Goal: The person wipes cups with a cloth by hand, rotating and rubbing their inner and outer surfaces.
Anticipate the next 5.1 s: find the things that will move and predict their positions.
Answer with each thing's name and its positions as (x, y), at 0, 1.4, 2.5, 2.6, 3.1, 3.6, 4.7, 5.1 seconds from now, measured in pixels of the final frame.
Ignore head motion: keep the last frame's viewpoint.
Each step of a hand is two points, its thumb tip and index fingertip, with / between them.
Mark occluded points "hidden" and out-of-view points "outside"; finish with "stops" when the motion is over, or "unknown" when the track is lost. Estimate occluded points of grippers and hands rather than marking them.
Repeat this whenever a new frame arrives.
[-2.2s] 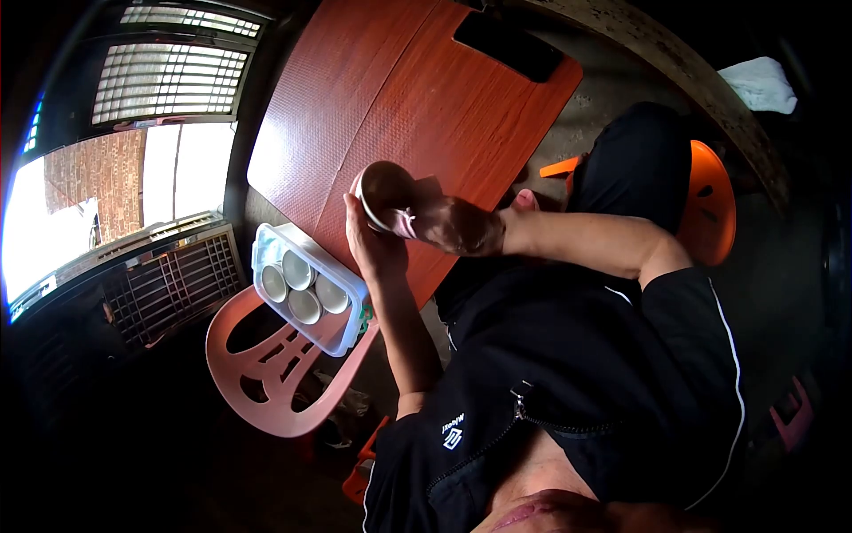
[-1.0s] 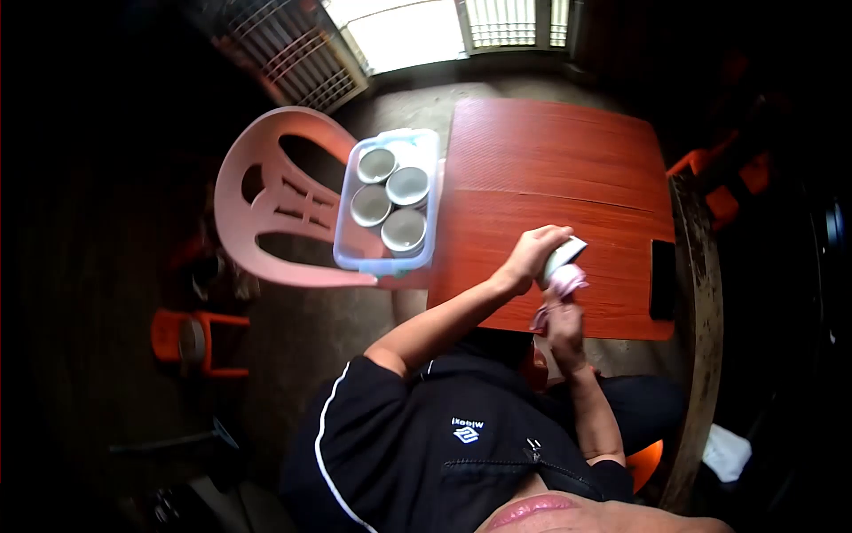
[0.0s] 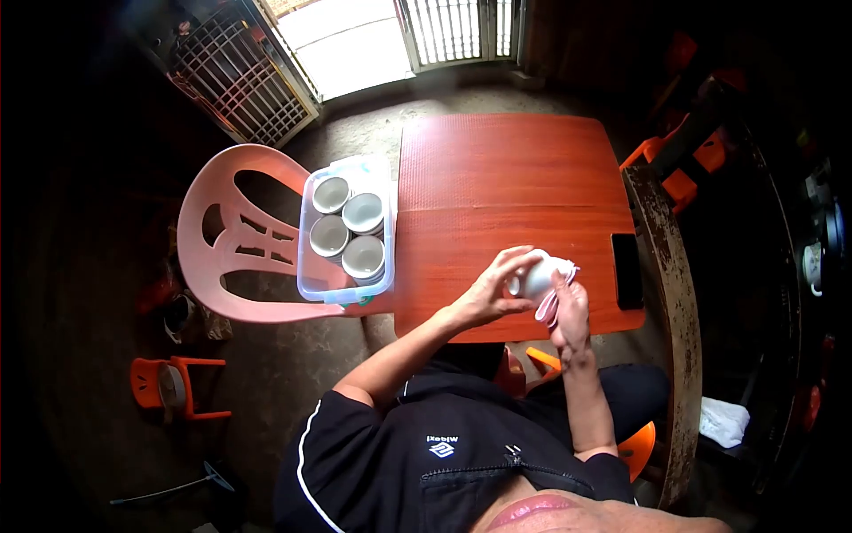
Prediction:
white ceramic cup: (535, 276) (551, 283) (497, 261) stops
white ceramic cup: (363, 212) (363, 212) (363, 212) (363, 212) (363, 212) (363, 212) (368, 206) (520, 294)
pink cloth: (556, 289) (532, 272) (570, 273) (558, 276) (546, 285) (532, 286) (556, 280) (550, 275)
left hand: (532, 304)/(541, 259) (546, 315)/(556, 299) (371, 239)/(368, 227) (337, 242)/(336, 230) (330, 256)/(335, 242) (361, 237)/(366, 224) (367, 206)/(368, 204) (523, 290)/(530, 280)
right hand: (558, 269)/(545, 278) (561, 276)/(539, 270) (577, 269)/(578, 277) (570, 269)/(572, 276) (558, 276)/(558, 272) (541, 285)/(541, 279) (581, 266)/(564, 264) (544, 292)/(548, 271)

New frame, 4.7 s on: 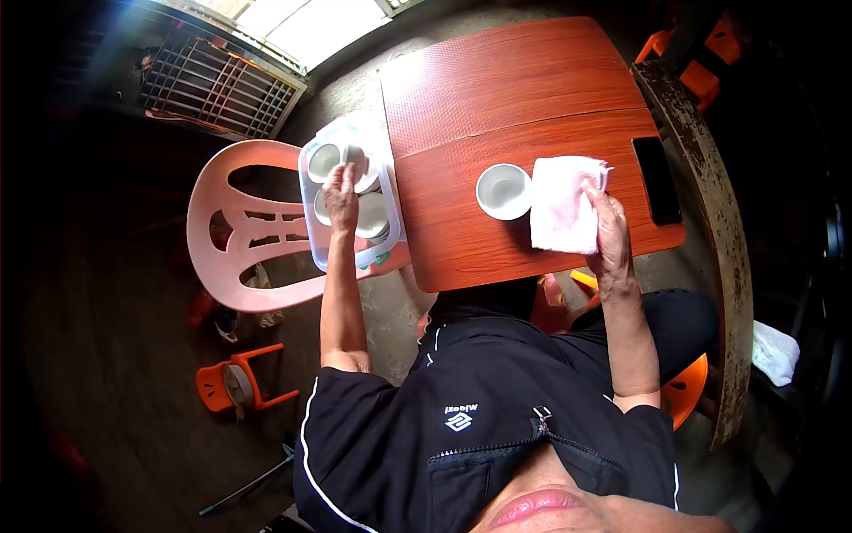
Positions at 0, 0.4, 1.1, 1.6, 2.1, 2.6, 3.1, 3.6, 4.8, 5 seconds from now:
white ceramic cup: (355, 165) (522, 229) (571, 238) (577, 248) (573, 240) (567, 221) (553, 195) (558, 224) (560, 221) (553, 226)
pink cloth: (566, 204) (549, 203) (584, 200) (584, 204) (589, 199) (588, 193) (617, 182) (588, 206) (576, 185) (571, 188)
left hand: (351, 167)/(354, 163) (527, 223)/(535, 209) (558, 245)/(565, 242) (371, 186)/(371, 176) (389, 184)/(382, 166) (570, 236)/(570, 223) (532, 191)/(548, 179) (550, 246)/(550, 210) (543, 236)/(558, 216) (539, 221)/(559, 209)
right hand: (592, 183)/(572, 183) (544, 225)/(546, 198) (585, 207)/(580, 189) (596, 184)/(597, 218) (602, 192)/(582, 199) (593, 191)/(574, 200) (645, 184)/(617, 149) (553, 232)/(556, 192) (576, 212)/(570, 182) (580, 209)/(563, 187)

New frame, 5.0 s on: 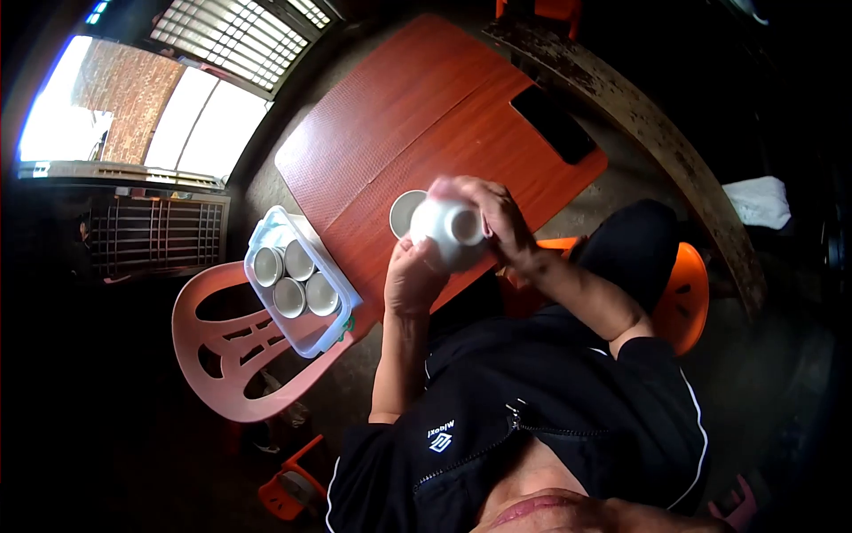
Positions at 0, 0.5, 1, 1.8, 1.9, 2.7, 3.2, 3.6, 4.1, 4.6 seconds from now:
white ceramic cup: (447, 233) (448, 233) (458, 246) (463, 244) (461, 231) (479, 255) (433, 213) (412, 212) (449, 247) (454, 240)
pink cloth: (447, 191) (444, 217) (454, 226) (464, 220) (482, 205) (442, 229) (471, 175) (454, 184) (431, 195) (442, 222)
left hand: (428, 238)/(448, 215) (467, 255)/(465, 239) (460, 269)/(462, 246) (464, 267)/(466, 250) (468, 260)/(469, 245) (417, 250)/(447, 219) (421, 224)/(427, 202) (422, 231)/(415, 212) (468, 262)/(467, 250) (473, 257)/(476, 243)
right hand: (463, 205)/(443, 193) (441, 242)/(434, 209) (445, 241)/(432, 220) (451, 218)/(448, 199) (462, 206)/(455, 190) (449, 209)/(432, 220) (481, 182)/(465, 159) (457, 206)/(431, 193) (437, 241)/(433, 223) (440, 215)/(436, 219)

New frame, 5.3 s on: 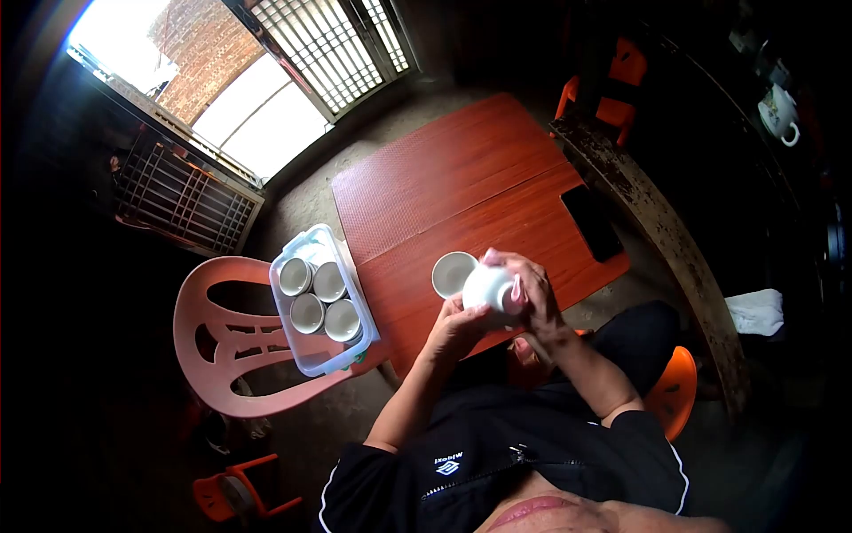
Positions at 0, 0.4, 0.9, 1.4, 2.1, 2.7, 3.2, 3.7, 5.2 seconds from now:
white ceramic cup: (491, 292) (505, 302) (485, 282) (487, 283) (483, 295) (507, 290) (519, 294) (505, 296) (505, 326)
pink cloth: (507, 277) (518, 284) (510, 269) (510, 273) (481, 279) (515, 270) (513, 274) (525, 274) (510, 313)
left hand: (490, 307)/(501, 290) (511, 327)/(517, 311) (448, 284)/(475, 267) (478, 294)/(493, 272) (504, 317)/(506, 300) (511, 319)/(515, 305) (516, 328)/(521, 313) (511, 327)/(513, 298) (484, 306)/(503, 278)
right hand: (511, 274)/(490, 263) (507, 285)/(497, 277) (516, 282)/(497, 259) (519, 267)/(495, 254) (484, 302)/(475, 284) (502, 279)/(493, 272) (510, 259)/(509, 275) (509, 265)/(501, 275) (509, 280)/(482, 286)

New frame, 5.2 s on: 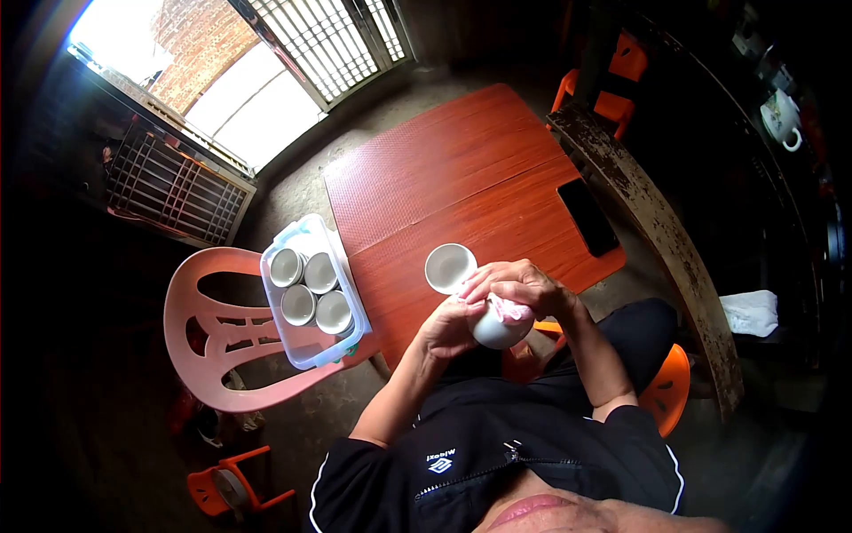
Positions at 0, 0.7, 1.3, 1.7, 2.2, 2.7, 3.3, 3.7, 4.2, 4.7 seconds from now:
white ceramic cup: (501, 321) (508, 283) (485, 288) (493, 304) (498, 306) (509, 309) (455, 263) (467, 269) (505, 301) (494, 287)
pink cloth: (506, 308) (527, 262) (499, 260) (495, 292) (491, 300) (497, 294) (487, 259) (492, 254) (506, 270) (498, 260)
left hand: (479, 300)/(499, 272) (514, 307)/(518, 292) (497, 307)/(493, 296) (492, 321)/(490, 315) (503, 323)/(507, 307) (500, 308)/(504, 293) (439, 268)/(454, 249) (471, 282)/(475, 268) (494, 305)/(503, 290) (456, 281)/(469, 266)
right hand: (506, 275)/(477, 280) (524, 253)/(494, 254) (481, 286)/(485, 255) (494, 289)/(497, 280) (491, 284)/(497, 274) (495, 280)/(487, 277) (490, 282)/(490, 251) (498, 282)/(484, 260) (514, 256)/(491, 263) (503, 272)/(489, 244)

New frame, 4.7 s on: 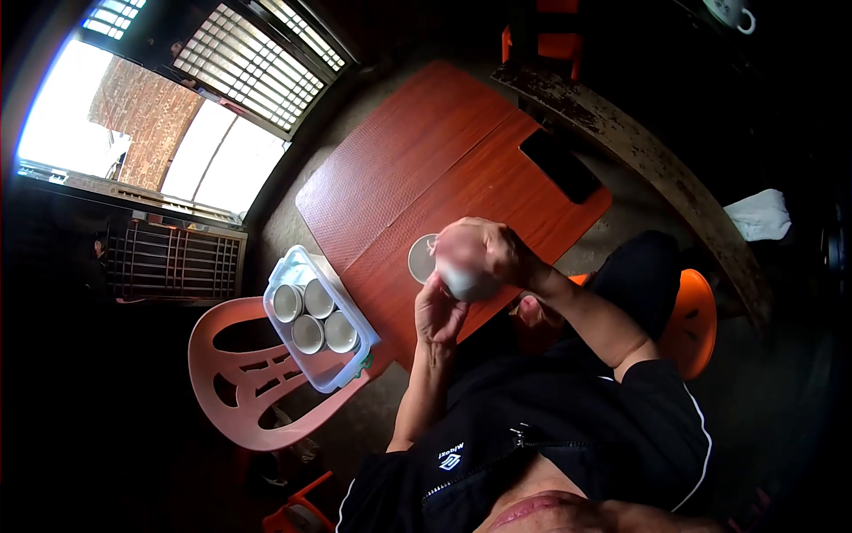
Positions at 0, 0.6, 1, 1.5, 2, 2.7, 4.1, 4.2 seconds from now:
white ceramic cup: (467, 270) (449, 254) (432, 259) (456, 301) (463, 346) (420, 406) (424, 400) (423, 395)
pink cloth: (458, 245) (478, 252) (456, 267) (464, 333) (474, 327) (430, 413) (442, 398) (446, 398)
left hand: (431, 275)/(441, 255) (437, 256)/(431, 230) (427, 266)/(416, 240) (439, 307)/(447, 286) (441, 332)/(466, 317) (420, 422)/(393, 390) (391, 396)/(418, 368) (394, 383)/(424, 362)
right hand: (464, 256)/(446, 231) (480, 224)/(461, 237) (474, 239)/(449, 245) (476, 365)/(464, 334) (477, 398)/(458, 361) (435, 425)/(426, 418) (446, 421)/(427, 409) (451, 427)/(430, 413)

